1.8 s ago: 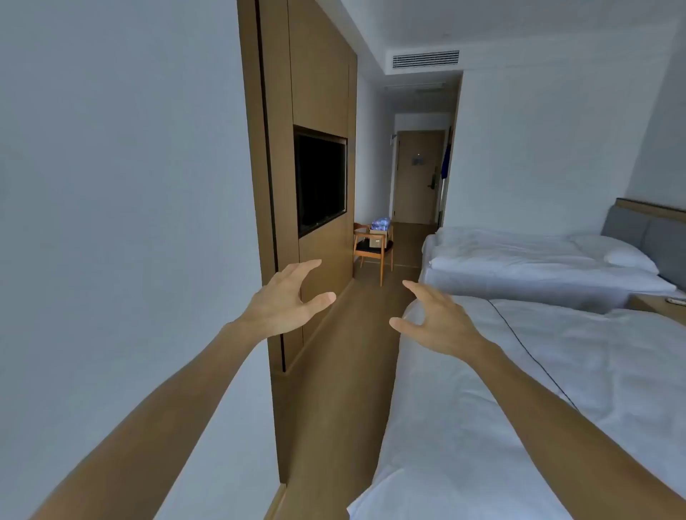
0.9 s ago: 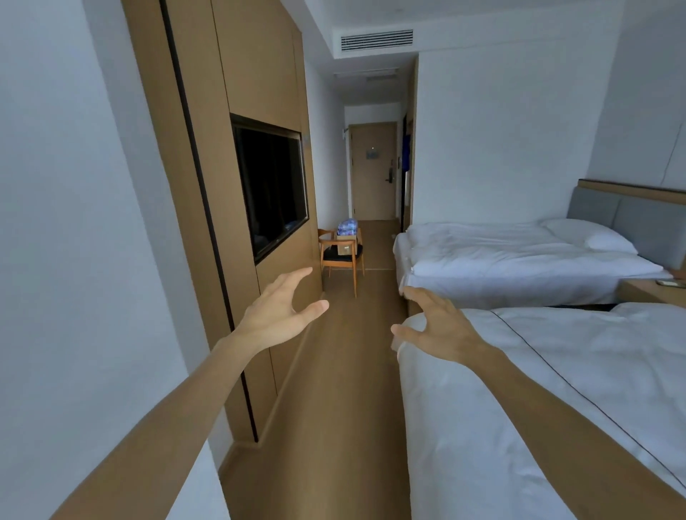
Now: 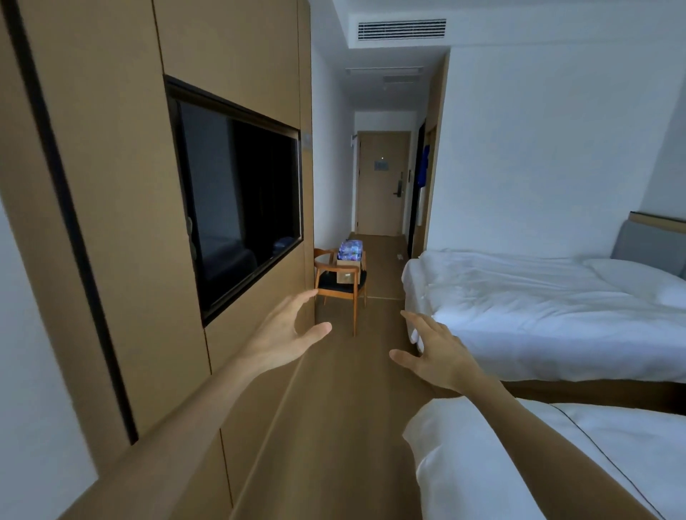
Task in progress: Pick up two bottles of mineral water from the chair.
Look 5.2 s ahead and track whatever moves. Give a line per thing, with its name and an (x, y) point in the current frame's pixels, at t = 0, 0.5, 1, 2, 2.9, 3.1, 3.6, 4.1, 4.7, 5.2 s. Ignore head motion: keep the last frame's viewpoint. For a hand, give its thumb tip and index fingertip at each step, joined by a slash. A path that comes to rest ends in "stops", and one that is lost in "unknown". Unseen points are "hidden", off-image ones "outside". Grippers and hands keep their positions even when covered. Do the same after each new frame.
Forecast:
left hand: (330, 323)/(318, 285) (346, 260)/(338, 241) (364, 226)/(357, 214) (374, 217)/(370, 212) (364, 212)/(360, 212) (360, 212)/(356, 213) (350, 220)/(348, 221) (341, 235)/(338, 238) (340, 248)/(342, 248) (341, 246)/(342, 248)
right hand: (389, 348)/(402, 309) (377, 278)/(388, 257) (384, 243)/(390, 229) (389, 229)/(392, 221) (375, 222)/(375, 219) (372, 221)/(371, 220) (363, 223)/(360, 223) (348, 233)/(345, 235) (340, 244)/(340, 246) (341, 245)/(344, 245)

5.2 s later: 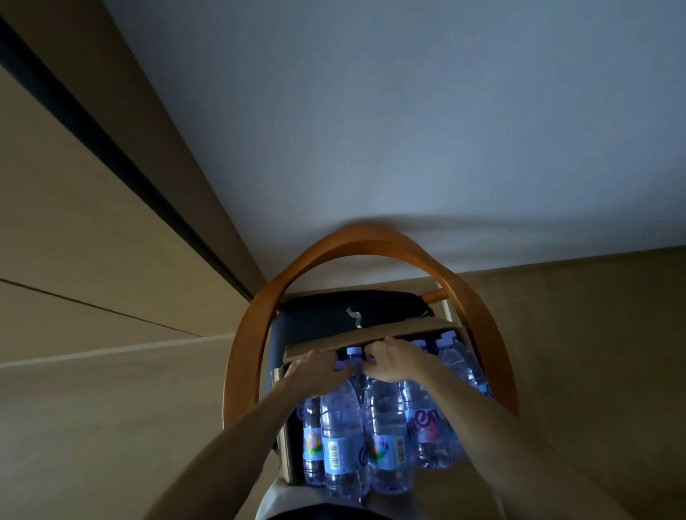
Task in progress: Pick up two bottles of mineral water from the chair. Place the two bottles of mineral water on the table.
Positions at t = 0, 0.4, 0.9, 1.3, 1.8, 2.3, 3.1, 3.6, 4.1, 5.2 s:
clear water bottle with blue label: (343, 435) (332, 446) outside hidden hidden hidden hidden hidden hidden hidden
clear water bottle with rainbow patch on blue label: (387, 430) (390, 437) (328, 473) outside hidden hidden hidden hidden hidden hidden
left hand: (352, 363)/(332, 376) (322, 388)/(313, 399) (119, 517)/outside unknown
right hand: (360, 363)/(378, 372) (378, 377)/(391, 382) (314, 382)/(341, 389) outside unknown

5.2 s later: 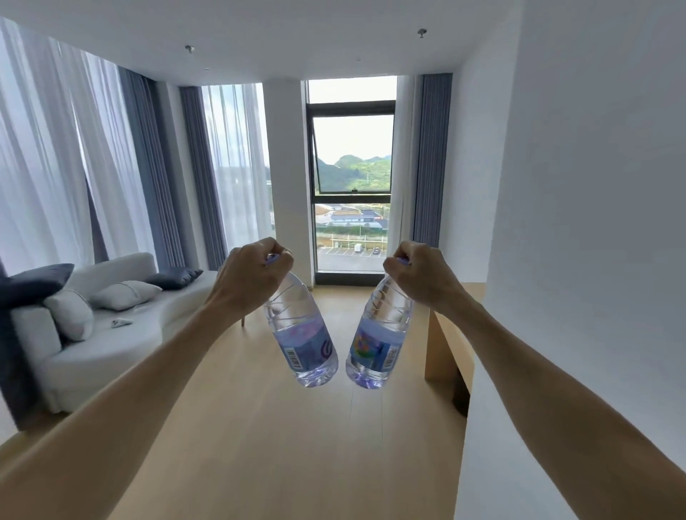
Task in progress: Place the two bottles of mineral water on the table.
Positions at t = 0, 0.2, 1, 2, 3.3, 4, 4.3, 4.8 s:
clear water bottle with blue label: (301, 329) (312, 295) (344, 238) (395, 220) (478, 248) (489, 259) (493, 264) (495, 270)
clear water bottle with rainbow patch on blue label: (381, 329) (372, 302) (376, 251) (415, 231) (485, 251) (492, 259) (494, 260) (500, 273)
left hand: (287, 252)/(286, 266) (299, 237)/(300, 248) (340, 213)/(340, 218) (397, 208)/(395, 212) (487, 245)/(486, 246) (497, 259)/(499, 258) (490, 267)/(497, 263) (490, 273)/(495, 270)
right hand: (385, 260)/(391, 270) (379, 247)/(383, 255) (381, 221)/(383, 226) (422, 215)/(424, 218) (495, 248)/(497, 250) (497, 261)/(502, 261) (497, 262)/(506, 264) (494, 279)/(502, 280)

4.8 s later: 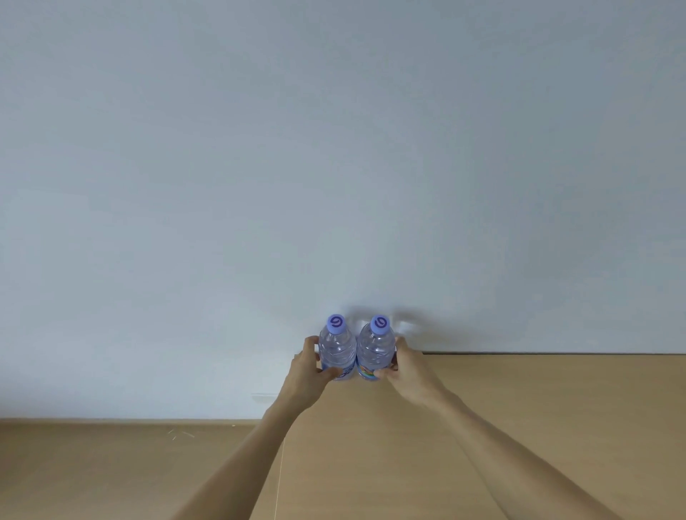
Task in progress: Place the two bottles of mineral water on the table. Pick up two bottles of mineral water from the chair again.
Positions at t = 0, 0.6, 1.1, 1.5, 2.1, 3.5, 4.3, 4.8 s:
clear water bottle with blue label: (338, 348) (363, 361) (363, 361) hidden hidden hidden hidden hidden
clear water bottle with rainbow patch on blue label: (375, 348) (378, 366) hidden hidden hidden hidden hidden hidden
left hand: (339, 369)/(327, 345) (368, 298)/(372, 281) outside unknown
right hand: (378, 373)/(386, 353) (428, 332)/(438, 306) outside unknown

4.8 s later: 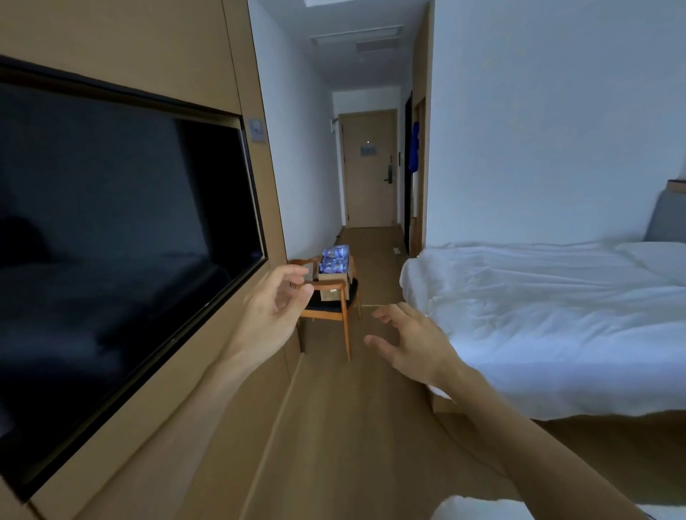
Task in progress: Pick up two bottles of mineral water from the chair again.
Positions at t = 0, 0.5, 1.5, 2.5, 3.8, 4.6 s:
left hand: (309, 287)/(310, 271) (327, 225)/(328, 219) (354, 197)/(352, 193) (343, 203)/(343, 201) (320, 247)/(322, 252) (325, 249)/(326, 255)
right hand: (367, 335)/(372, 314) (363, 261)/(366, 253) (373, 216)/(374, 212) (359, 210)/(359, 210) (326, 245)/(326, 248) (327, 248)/(329, 249)

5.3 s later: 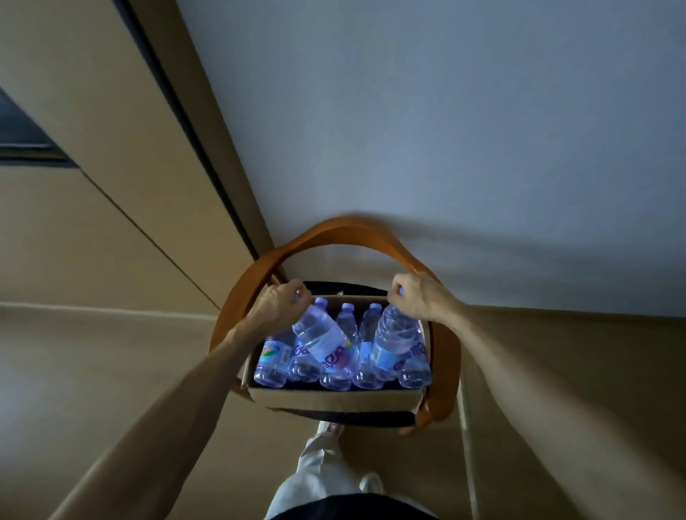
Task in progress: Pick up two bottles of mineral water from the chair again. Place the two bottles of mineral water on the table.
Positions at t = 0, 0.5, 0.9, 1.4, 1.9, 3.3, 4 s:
clear water bottle with pink lettering on blue label: (324, 338) (94, 299) outside hidden outside outside outside
clear water bottle with blue barcode label: (393, 338) (234, 266) outside outside outside outside outside
left hand: (306, 291)/(302, 301) outside/(8, 256) outside unknown
right hand: (390, 292)/(398, 301) (247, 183)/(258, 196) outside outside outside outside outside

